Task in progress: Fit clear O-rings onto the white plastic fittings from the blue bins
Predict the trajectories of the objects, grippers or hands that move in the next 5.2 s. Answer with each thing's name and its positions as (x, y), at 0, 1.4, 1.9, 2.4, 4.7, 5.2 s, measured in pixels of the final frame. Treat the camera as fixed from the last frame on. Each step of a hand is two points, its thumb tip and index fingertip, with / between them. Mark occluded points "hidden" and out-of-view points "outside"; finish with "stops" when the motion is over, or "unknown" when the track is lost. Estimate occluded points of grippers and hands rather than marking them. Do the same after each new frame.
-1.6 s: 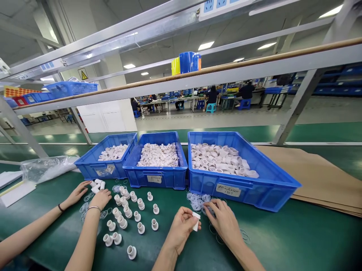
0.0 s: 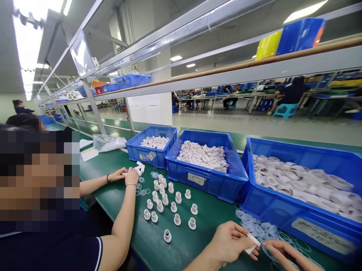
white plastic fitting: (252, 243) hidden (256, 239) (257, 237) (179, 188) (179, 188)

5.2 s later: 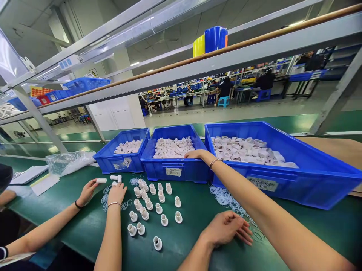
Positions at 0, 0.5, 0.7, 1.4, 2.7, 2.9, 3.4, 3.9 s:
white plastic fitting: hidden hidden hidden (199, 167) (226, 209) (227, 209) (236, 218) (228, 210)
left hand: (244, 219)/(248, 226) (246, 220)/(250, 228) (245, 219)/(248, 227) (221, 199)/(233, 206) (231, 208)/(226, 205) (231, 209)/(227, 206) (242, 222)/(233, 207) (234, 212)/(227, 205)

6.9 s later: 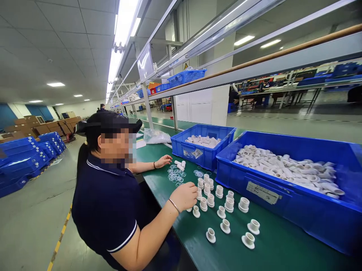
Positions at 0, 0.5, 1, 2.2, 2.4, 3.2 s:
left hand: (202, 196)/(194, 195) (205, 194)/(201, 195) outside outside outside outside

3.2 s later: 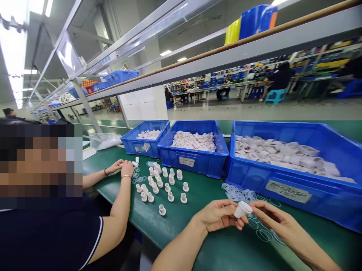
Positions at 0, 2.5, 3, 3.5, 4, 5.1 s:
white plastic fitting: hidden hidden hidden (225, 160) (241, 205) (244, 217)

